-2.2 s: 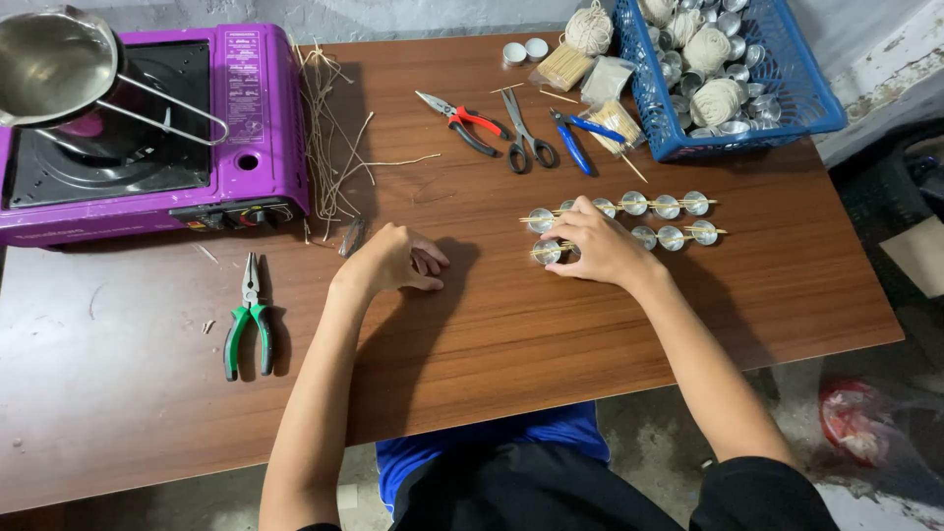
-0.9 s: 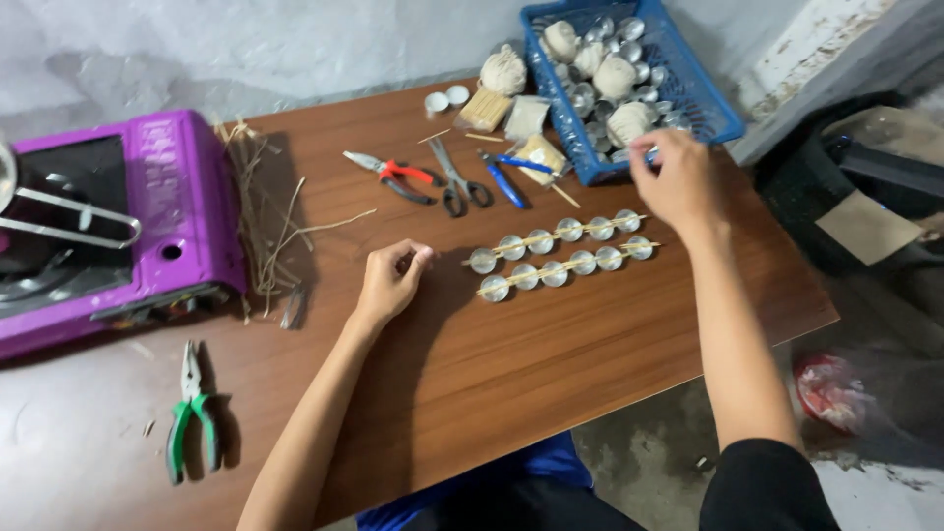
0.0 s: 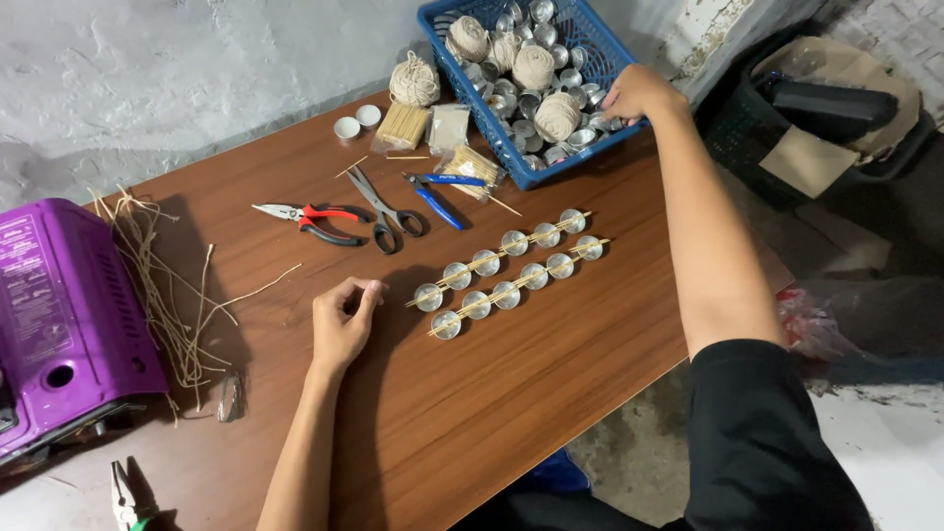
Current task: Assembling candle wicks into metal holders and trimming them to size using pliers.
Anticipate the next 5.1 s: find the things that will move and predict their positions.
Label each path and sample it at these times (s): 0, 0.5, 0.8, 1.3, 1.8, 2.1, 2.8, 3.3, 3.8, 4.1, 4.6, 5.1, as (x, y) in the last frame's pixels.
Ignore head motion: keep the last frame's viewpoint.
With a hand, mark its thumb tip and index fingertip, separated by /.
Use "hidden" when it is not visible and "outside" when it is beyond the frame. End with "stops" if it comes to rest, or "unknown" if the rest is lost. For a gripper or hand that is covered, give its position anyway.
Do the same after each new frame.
small aluminium tealight cup: hidden (608, 94) (540, 115) (345, 385) (345, 416) (322, 403) (335, 414) stops
thin wire piece: hidden (294, 314) (294, 314) (294, 314) (294, 314) (294, 314) (298, 308) (307, 320) (314, 317) (309, 313) (317, 312) (321, 312)
left hand: (376, 282)/(385, 295) (377, 281)/(386, 295) (362, 282)/(371, 302) (364, 393)/(341, 352) (356, 431)/(330, 396) (315, 404)/(284, 361) (296, 321)/(270, 321) (301, 336)/(287, 331) (303, 329)/(285, 314) (301, 330)/(287, 318) (307, 335)/(292, 320) (310, 335)/(301, 326)
right hand: (599, 121)/(605, 112) (604, 93)/(604, 84) (536, 117)/(543, 102) (361, 382)/(353, 388) (369, 421)/(347, 394) (373, 417)/(357, 388) (368, 419)/(343, 389) (328, 340)/(303, 311) (306, 342)/(290, 331) (296, 334)/(293, 324) (310, 322)/(309, 314) (315, 321)/(314, 314)

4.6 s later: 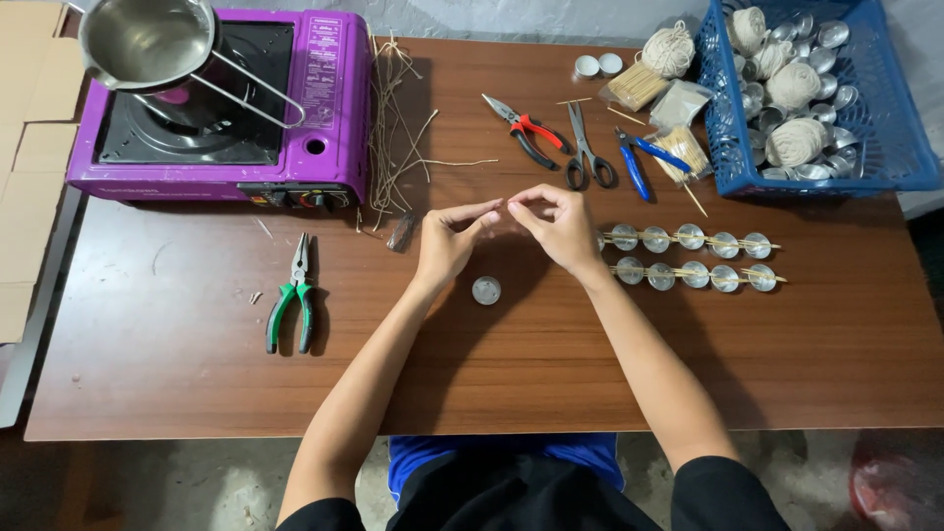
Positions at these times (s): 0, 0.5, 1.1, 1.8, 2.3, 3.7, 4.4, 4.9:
blue-handled cutters: (642, 156) (642, 156) (642, 156) (637, 150) (619, 161) (505, 224) (513, 219) (514, 219)
thin wire piece: (503, 205) (506, 206) (501, 206) (489, 202) stops
left hand: (505, 213)/(500, 195) (502, 216)/(500, 205) (497, 219)/(493, 207) (488, 210)/(474, 202) stops
right hand: (511, 205)/(511, 198) (515, 206)/(517, 200) (518, 205)/(518, 192) (627, 176)/(665, 153) (616, 158)/(603, 186) (510, 228)/(516, 261) (515, 225)/(519, 254) (515, 223)/(524, 249)

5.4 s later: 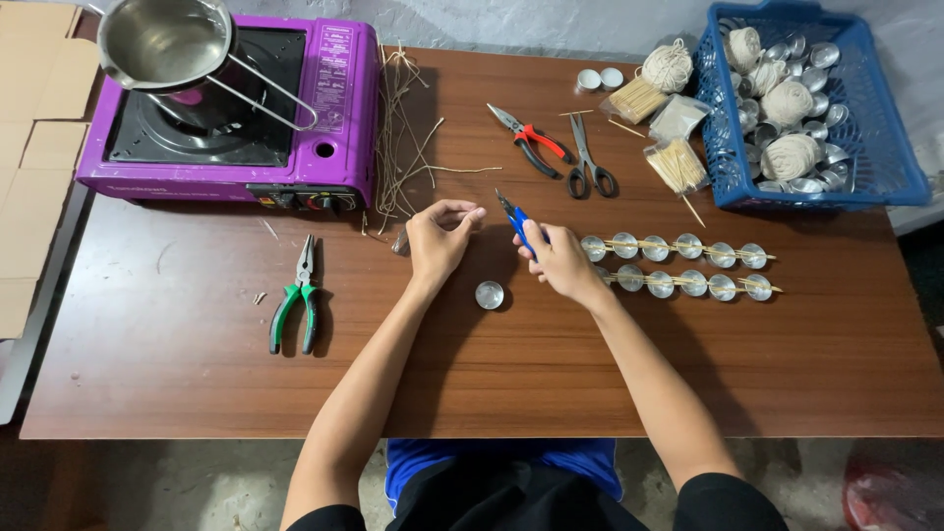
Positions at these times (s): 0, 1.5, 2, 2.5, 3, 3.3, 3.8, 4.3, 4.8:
blue-handled cutters: (519, 223) (648, 172) (666, 181) (666, 181) (666, 181) (649, 177) (649, 171) (610, 158) (615, 163)
thin wire piece: (484, 209) (465, 205) (464, 209) (487, 202) stops
left hand: (484, 213)/(476, 204) (464, 210)/(453, 190) (462, 215)/(455, 196) (489, 209)/(483, 196) (491, 209)/(493, 206) stops
right hand: (523, 222)/(521, 256) (635, 188)/(676, 173) (500, 192)/(505, 194) (513, 172)/(518, 172) (598, 175)/(605, 172) (635, 207)/(677, 181) (639, 200)/(661, 199) (613, 183)/(614, 183) (690, 205)/(696, 208)

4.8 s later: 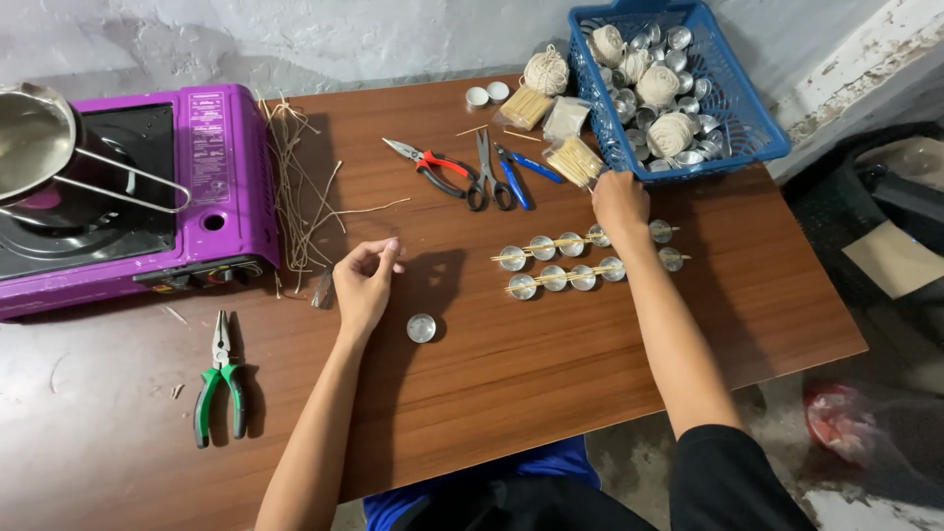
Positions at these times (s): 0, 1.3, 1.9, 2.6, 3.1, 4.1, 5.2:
thin wire piece: (397, 239) (400, 240) (401, 241) (401, 243) (402, 243) (431, 264) (430, 261)
wooden toothpicks: hidden hidden (591, 191) (587, 195) (582, 195) (435, 266) (439, 259)
left hand: (394, 244)/(397, 238) (397, 245)/(401, 242) (398, 245)/(402, 244) (400, 247)/(403, 245) (399, 250)/(401, 243) (437, 272)/(435, 259) (434, 264)/(433, 257)
right hand: (595, 196)/(602, 197) (577, 182)/(577, 184) (613, 199)/(609, 203) (598, 201)/(600, 202) (599, 199)/(607, 203) (432, 267)/(437, 260) (436, 270)/(438, 264)

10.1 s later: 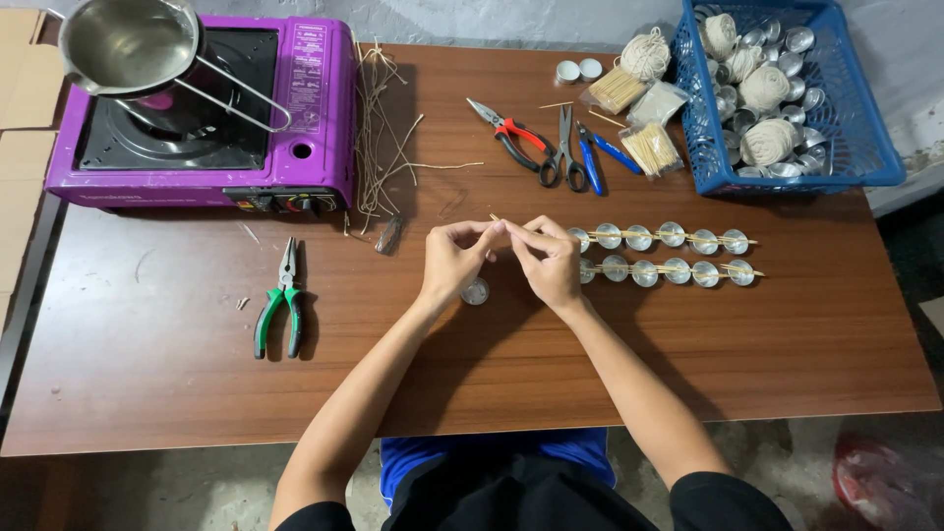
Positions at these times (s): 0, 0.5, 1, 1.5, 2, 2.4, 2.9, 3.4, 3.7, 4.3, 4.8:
thin wire piece: (500, 224) (500, 224) (500, 225) (502, 226) (503, 224) (494, 229) (489, 241) (495, 229) (492, 238) (498, 227) (492, 238)
wooden toothpicks: (500, 221) (500, 221) (500, 222) (502, 223) (503, 221) (503, 227) (493, 246) (504, 227) (504, 242) (507, 225) (503, 242)
left hand: (506, 226)/(506, 223) (505, 227)/(505, 222) (505, 229)/(504, 222) (505, 231)/(505, 226) (504, 230)/(501, 227) (482, 225)/(482, 232) (491, 235)/(482, 236) (497, 236)/(482, 238) (485, 227)/(483, 229) (503, 234)/(493, 235) (489, 228)/(483, 228)
right hand: (514, 231)/(501, 221) (512, 234)/(504, 221) (512, 232)/(503, 219) (513, 231)/(507, 219) (514, 227)/(508, 216) (517, 232)/(504, 226) (501, 246)/(497, 243) (514, 231)/(510, 227) (509, 240)/(508, 242) (513, 229)/(512, 226) (512, 245)/(507, 245)

